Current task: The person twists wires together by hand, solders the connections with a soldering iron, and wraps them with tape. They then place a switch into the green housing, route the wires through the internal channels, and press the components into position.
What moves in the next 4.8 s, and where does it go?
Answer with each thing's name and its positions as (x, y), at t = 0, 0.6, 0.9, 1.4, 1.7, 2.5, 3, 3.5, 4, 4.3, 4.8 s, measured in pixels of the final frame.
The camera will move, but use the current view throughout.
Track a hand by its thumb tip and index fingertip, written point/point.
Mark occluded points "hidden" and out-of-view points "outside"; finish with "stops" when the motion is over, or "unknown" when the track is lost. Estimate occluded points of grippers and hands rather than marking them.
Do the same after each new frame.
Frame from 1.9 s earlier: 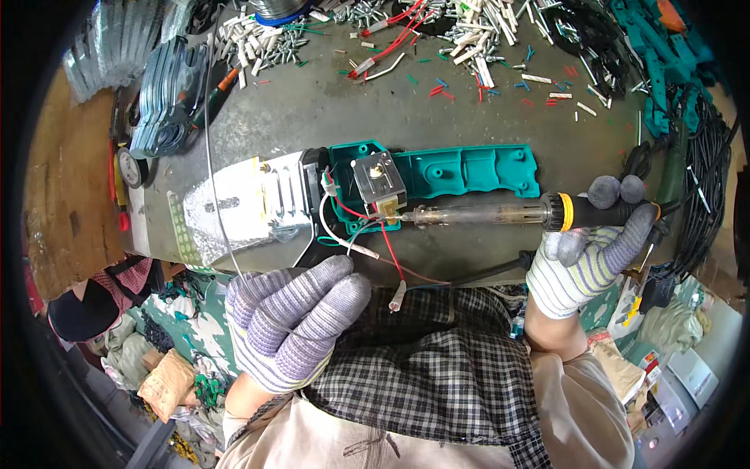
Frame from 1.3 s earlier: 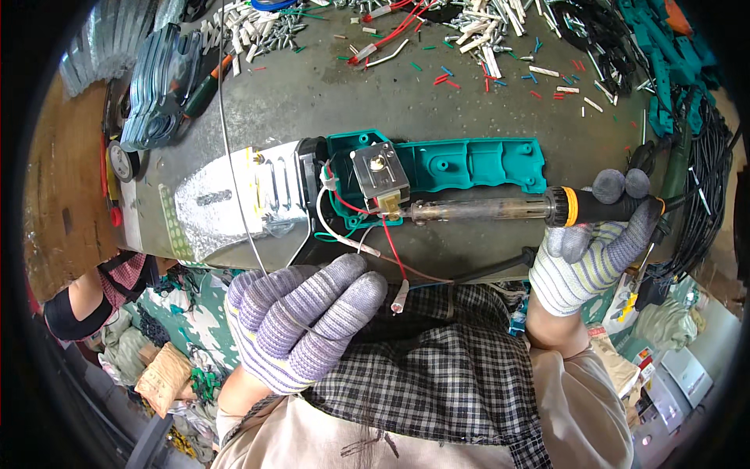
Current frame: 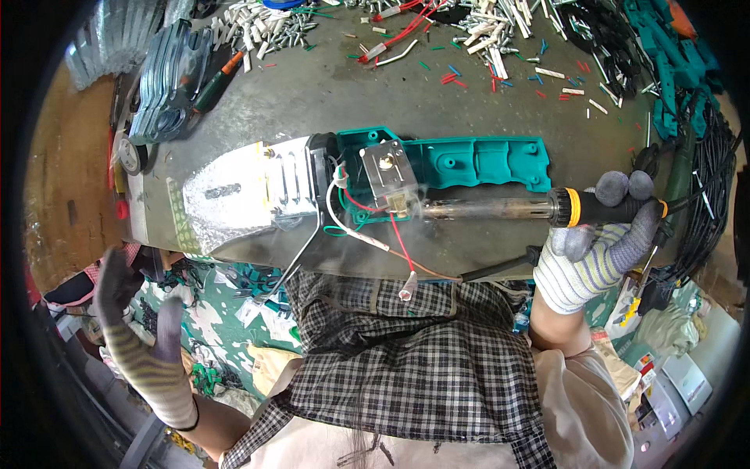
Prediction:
black and orange soldering iron: (554, 208) (551, 206) (550, 209) (549, 202) (550, 200) (556, 201) (571, 206) (595, 178) (598, 189) stops
white sleeved wire: (347, 230) (376, 246) (398, 236) (404, 235) hidden hidden hidden hidden hidden hidden hidden
left hand: (148, 295)/(118, 267) (366, 260)/(358, 243) (377, 254)/(370, 241) (380, 258)/(375, 247) (380, 257)/(370, 248) (382, 259)/(370, 245) (385, 258)/(367, 244) (382, 255)/(371, 241) stops
right hand: (649, 214)/(637, 173) (648, 213)/(634, 175) (653, 212)/(637, 176) (646, 204)/(630, 166) (651, 196)/(629, 161) (652, 209)/(641, 173) (663, 218)/(654, 176) (671, 225)/(671, 174) (667, 208)/(676, 197) (672, 222)/(676, 168) (669, 229)/(679, 178)

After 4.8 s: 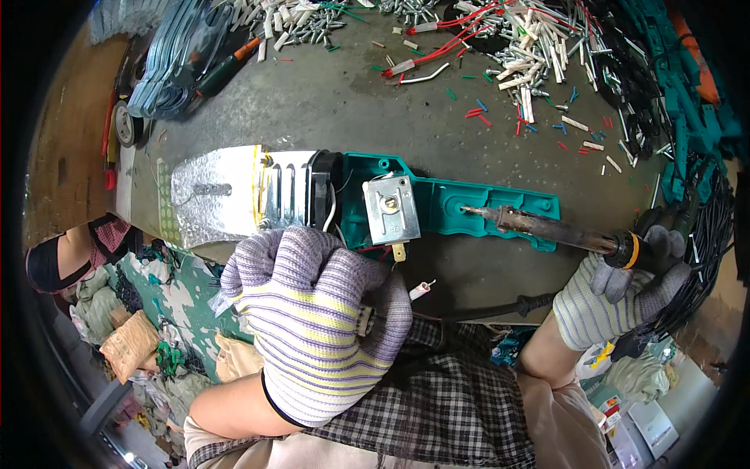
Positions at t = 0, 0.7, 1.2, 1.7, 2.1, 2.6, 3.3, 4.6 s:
black and orange soldering iron: (604, 245) (602, 244) (600, 243) (599, 234) (585, 228) (584, 249) (569, 249) (565, 243)
silver solder wire: hidden hidden hidden hidden hidden (219, 177) (277, 176) (171, 143)
left hand: (371, 291)/(367, 278) (373, 292)/(365, 280) (373, 288)/(369, 278) (367, 316)/(347, 290) (155, 184)/(158, 172) (361, 369)/(350, 356) (384, 370)/(393, 351) (252, 356)/(204, 310)
right hand: (663, 295)/(683, 248) (655, 296)/(678, 255) (677, 283)/(679, 237) (676, 263)/(677, 230) (668, 259)/(665, 226) (665, 267)/(664, 229) (663, 260)/(657, 215) (663, 251)/(656, 209)

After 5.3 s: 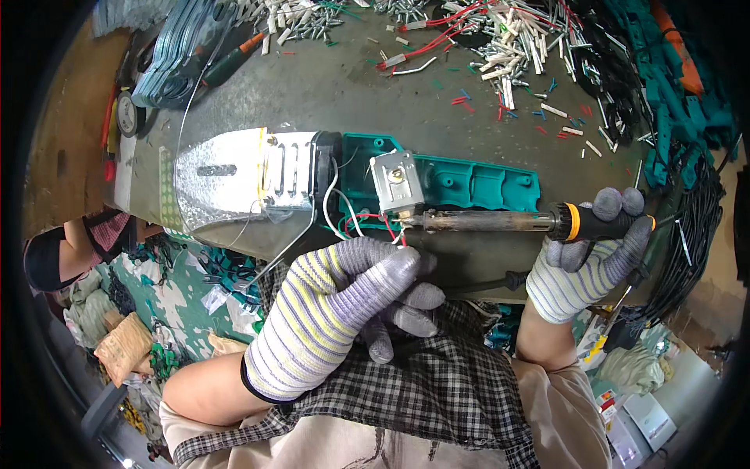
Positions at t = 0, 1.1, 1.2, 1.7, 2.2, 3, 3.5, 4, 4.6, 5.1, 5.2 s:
black and orange soldering iron: (550, 222) (551, 225) (550, 226) (643, 210) hidden outside hidden hidden hidden hidden hidden
left hand: (403, 257)/(421, 264) (411, 248)/(419, 275) (411, 248)/(419, 275) (412, 247)/(420, 275) (395, 255)/(402, 278) (401, 252)/(410, 273) (413, 249)/(420, 276) (398, 249)/(401, 271) (399, 248)/(400, 276) (403, 250)/(410, 266) (398, 255)/(406, 271)
right hand: (641, 228)/(635, 195) (648, 228)/(636, 192) (648, 230)/(636, 193) (707, 261)/(700, 220) (678, 76)/(673, 34) (547, 34)/(564, 27) outside/(428, 444) (453, 454)/(395, 426) (433, 400)/(393, 387) (411, 359)/(424, 322) (427, 299)/(419, 252)

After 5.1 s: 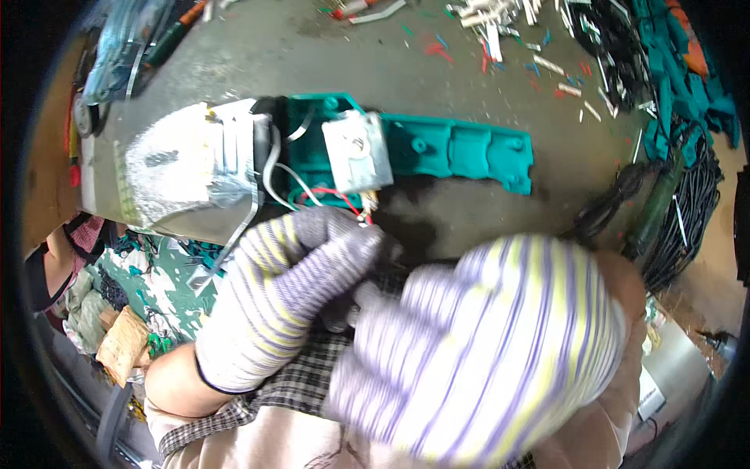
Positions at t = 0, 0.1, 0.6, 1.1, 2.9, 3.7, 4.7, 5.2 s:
square metal switch: (357, 152) (357, 152) (363, 175) (344, 170) (336, 174) (334, 175) (327, 175) (360, 147)
white sleeved wire: (305, 186) (305, 186) (305, 186) (309, 218) hidden hidden hidden (333, 203)
red wire with white sleeve: (368, 219) (366, 219) (358, 215) (334, 220) (317, 222) (313, 224) (309, 221) (344, 221)
left hand: (358, 234)/(372, 248) (353, 240)/(368, 254) (350, 250)/(356, 249) (343, 250)/(310, 233) (279, 245)/(282, 209) (279, 238)/(287, 213) (293, 232)/(284, 209) (297, 246)/(298, 211)
right hand: (379, 355)/(388, 316) (389, 293)/(373, 240) (384, 183)/(325, 158) (369, 188)/(328, 147) (354, 189)/(333, 146) (346, 200)/(320, 137) (347, 205)/(330, 148) (365, 178)/(354, 96)

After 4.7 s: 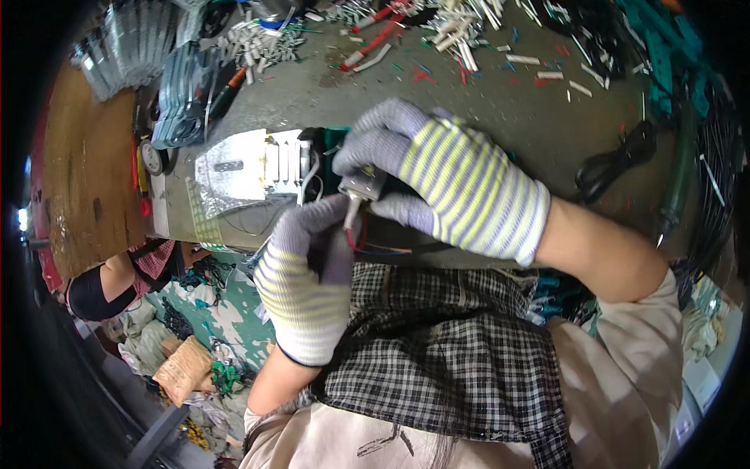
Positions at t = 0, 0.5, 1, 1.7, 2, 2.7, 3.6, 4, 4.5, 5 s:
green tool housing with metal heating plate: (328, 164) (339, 162) (341, 159) (345, 160) (342, 159) (343, 161) (347, 165) (344, 166) (331, 144) (333, 144)
square metal switch: (363, 183) (376, 158) (369, 162) (381, 157) (370, 159) (374, 159) (365, 164) (364, 166) stops
white sleeved wire: hidden (366, 203) (371, 206) (383, 204) (378, 205) (382, 208) hidden hidden hidden hidden
red wire with white sleeve: (352, 219) (375, 216) stops
left hand: (340, 229)/(331, 210) (343, 239)/(340, 208) (376, 254)/(364, 213) (359, 241)/(362, 200) (378, 246)/(369, 192) (373, 253)/(366, 204) (371, 264)/(377, 237) (367, 260)/(370, 236) (331, 238)/(334, 195) (329, 219)/(334, 188)
right hand: (378, 202)/(358, 159) (388, 180)/(369, 120) (389, 193)/(360, 132) (397, 192)/(375, 122) (396, 189)/(363, 126) (394, 192)/(371, 129) (385, 197)/(353, 136) (369, 199)/(358, 137) (362, 188)/(359, 110) (366, 192)/(369, 113)

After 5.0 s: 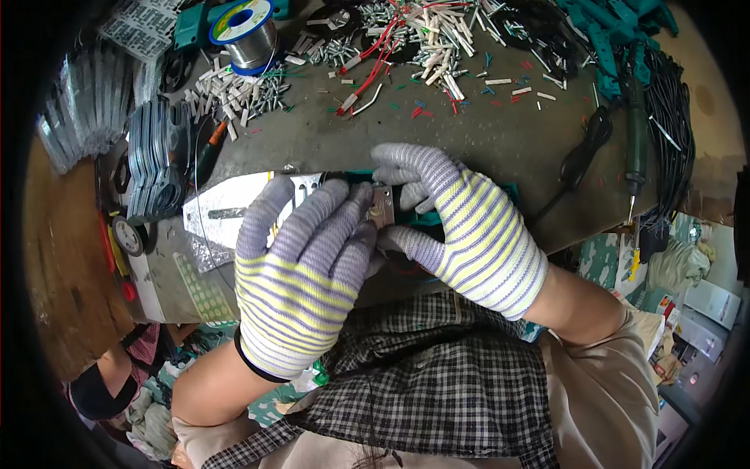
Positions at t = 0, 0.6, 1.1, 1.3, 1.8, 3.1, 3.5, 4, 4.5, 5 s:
green tool housing with metal heating plate: (342, 190) (352, 200) (363, 207) (360, 208) (370, 204) (345, 197) (350, 208) (346, 207) (349, 201) (333, 186)
square metal switch: (380, 205) (377, 203) (381, 211) (375, 203) (375, 209) (375, 202) (365, 201) (369, 203) (380, 195) (365, 168)
black power cord: (570, 176) (517, 242) (563, 195) (559, 197) (560, 192) (553, 182) (553, 182) (553, 182) (604, 233) (539, 103)
left hand: (355, 267)/(360, 235) (368, 258)/(364, 214) (366, 241)/(383, 163) (366, 249)/(384, 186) (366, 252)/(371, 204) (362, 293)/(379, 233) (363, 272)/(375, 227) (359, 270)/(380, 232) (372, 269)/(391, 229) (374, 233)/(379, 184)
right hand: (393, 232)/(384, 153) (480, 275)/(479, 257) (439, 244)/(414, 226) (436, 240)/(408, 232) (430, 228)/(412, 216) (414, 210)/(387, 180) (526, 193)/(540, 140) (608, 95)/(621, 100) (629, 94)/(621, 102) outside

